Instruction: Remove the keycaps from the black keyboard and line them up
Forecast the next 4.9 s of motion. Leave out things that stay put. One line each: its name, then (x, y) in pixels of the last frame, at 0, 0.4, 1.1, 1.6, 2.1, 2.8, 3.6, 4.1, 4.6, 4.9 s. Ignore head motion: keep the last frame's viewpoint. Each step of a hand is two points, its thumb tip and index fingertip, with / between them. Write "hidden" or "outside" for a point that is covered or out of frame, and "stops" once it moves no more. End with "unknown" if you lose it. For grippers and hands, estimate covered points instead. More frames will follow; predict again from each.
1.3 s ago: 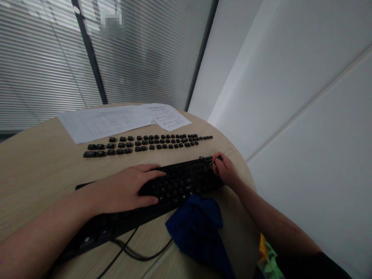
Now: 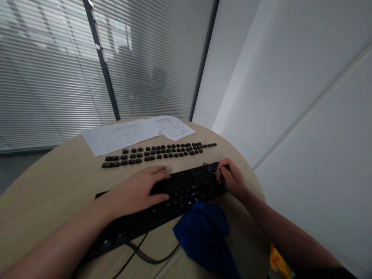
wire keycap puller with black handle: (227, 167) (197, 203) (186, 186) hidden hidden (230, 156) (221, 161) (224, 164) (224, 166) (231, 163)
small black keycap: (219, 173) (176, 180) (178, 185) (208, 148) (202, 149) stops
left hand: (167, 194)/(171, 179) (180, 184)/(180, 184) (183, 188)/(179, 195) (167, 192)/(170, 177) (165, 197)/(172, 186) (165, 194)/(171, 186) (212, 188)/(213, 168) stops
right hand: (220, 167)/(220, 170) (192, 206)/(191, 209) (182, 192)/(174, 186) (209, 150)/(207, 148) (205, 151)/(202, 148) (232, 152)/(227, 155) (217, 162)/(216, 166) (219, 164)/(218, 168) (218, 166)/(217, 169) (226, 160)/(225, 165)

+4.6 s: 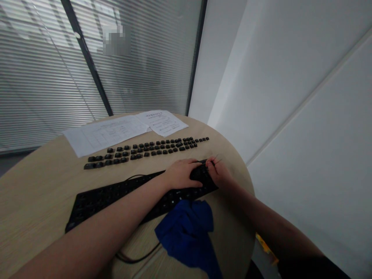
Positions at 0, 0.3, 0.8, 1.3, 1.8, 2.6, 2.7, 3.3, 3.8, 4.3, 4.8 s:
wire keycap puller with black handle: (213, 163) (219, 160) (209, 169) (205, 166) (202, 160) (210, 159) (211, 158) (217, 157) (215, 160) (215, 159) (218, 163)
small black keycap: (208, 170) (211, 166) (198, 166) (197, 162) (196, 157) (196, 141) stops
left hand: (202, 186)/(202, 165) (202, 185)/(202, 164) (198, 167)/(197, 169) (197, 166)/(195, 169) (195, 162)/(196, 162) (193, 164)/(197, 164) (194, 165)/(197, 164) (198, 174)/(201, 167) stops
right hand: (207, 163)/(206, 166) (214, 157)/(214, 162) (205, 171)/(203, 173) (206, 164)/(197, 161) (201, 159)/(198, 156) (201, 145)/(198, 142) (205, 140)/(202, 140) (213, 148)/(217, 159) (210, 148)/(216, 160) (207, 153)/(213, 164) (220, 148)/(221, 161)

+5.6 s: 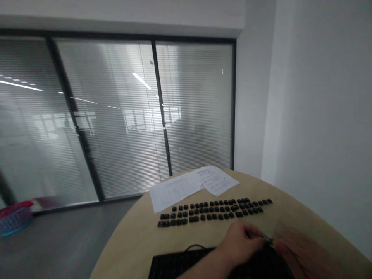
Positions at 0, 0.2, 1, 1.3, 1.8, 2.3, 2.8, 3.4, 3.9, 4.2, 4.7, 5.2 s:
wire keycap puller with black handle: (273, 244) (274, 244) (277, 242) (278, 241) (290, 231) (301, 222) (312, 212) (310, 236) (305, 234) (310, 243) (320, 251) (309, 244)
small black keycap: (266, 239) (264, 238) (264, 240) (267, 238) (273, 206) (268, 204) stops
small black keycap: hidden hidden hidden hidden hidden hidden hidden hidden hidden (313, 261) (313, 261) (303, 253)
left hand: (263, 244)/(264, 243) (263, 246)/(264, 243) (266, 244)/(264, 243) (269, 246)/(270, 241) (269, 242)/(271, 236) (270, 243)/(271, 236) (274, 250)/(275, 242) (276, 258)/(282, 251) (277, 260)/(282, 252) (278, 261)/(283, 251) (279, 262)/(283, 252) (280, 263)/(285, 254)

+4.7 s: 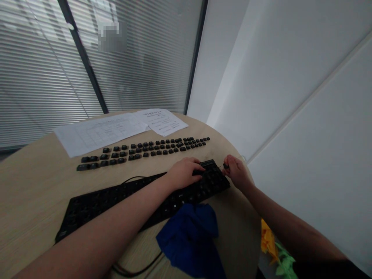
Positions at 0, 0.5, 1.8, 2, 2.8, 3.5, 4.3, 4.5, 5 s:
wire keycap puller with black handle: (226, 166) (222, 163) (214, 157) (209, 159) hidden hidden (230, 163) (227, 164) (226, 165)
small black keycap: (221, 172) (217, 169) (198, 160) (197, 159) (207, 142) stops
left hand: (200, 177)/(204, 171) (201, 178)/(205, 172) (198, 162)/(196, 165) (197, 161)/(196, 165) (199, 164)/(198, 164) (199, 167)/(199, 167) (205, 181)/(208, 171) stops
right hand: (226, 154)/(227, 166) (219, 151)/(224, 163) (208, 155)/(200, 154) (199, 163)/(196, 160) (208, 144)/(206, 142) (215, 132)/(212, 135) (230, 158)/(231, 163) (226, 157)/(228, 164) (223, 160)/(226, 166)

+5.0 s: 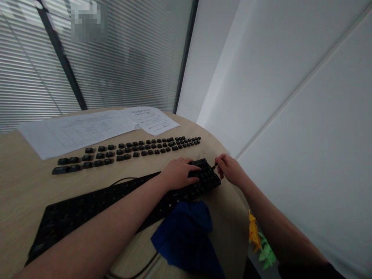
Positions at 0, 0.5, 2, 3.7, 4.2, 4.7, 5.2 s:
wire keycap puller with black handle: (217, 164) (218, 164) (227, 164) hidden hidden (137, 181) (33, 238)
long black keycap: (213, 172) (213, 172) (193, 157) (202, 143) (204, 148) stops
left hand: (198, 180)/(200, 170) (198, 180)/(200, 169) (191, 158)/(193, 155) unknown
right hand: (215, 158)/(218, 164) (215, 159)/(218, 164) (228, 159)/(224, 167) (202, 145)/(202, 144) (211, 137)/(210, 138) (131, 160)/(127, 181) (8, 224)/(43, 232)

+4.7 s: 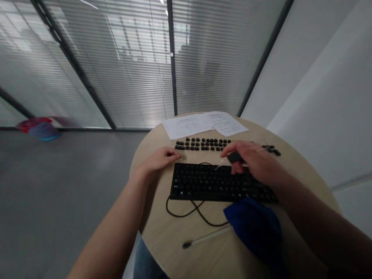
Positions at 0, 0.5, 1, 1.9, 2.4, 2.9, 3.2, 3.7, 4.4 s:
wire keycap puller with black handle: (235, 157) (184, 168) (184, 173) (189, 169) (186, 167) (198, 156) (198, 156) (199, 157) (192, 173)
wide black keycap: hidden (178, 178) (178, 178) (178, 178) (174, 167) (176, 153) stops
left hand: (180, 157)/(180, 161) (173, 183)/(177, 173) (174, 184)/(178, 182) (175, 185)/(177, 183) (169, 171)/(171, 168) (174, 155)/(177, 152) (174, 156)/(176, 153) (174, 155)/(174, 150) (180, 184)/(185, 181)
right hand: (236, 143)/(226, 156) (182, 158)/(184, 168) (178, 174)/(182, 180) (183, 169)/(184, 175) (185, 165)/(184, 170) (201, 150)/(196, 157) (200, 148)/(197, 157) (201, 147)/(198, 156) (188, 171)/(189, 178)

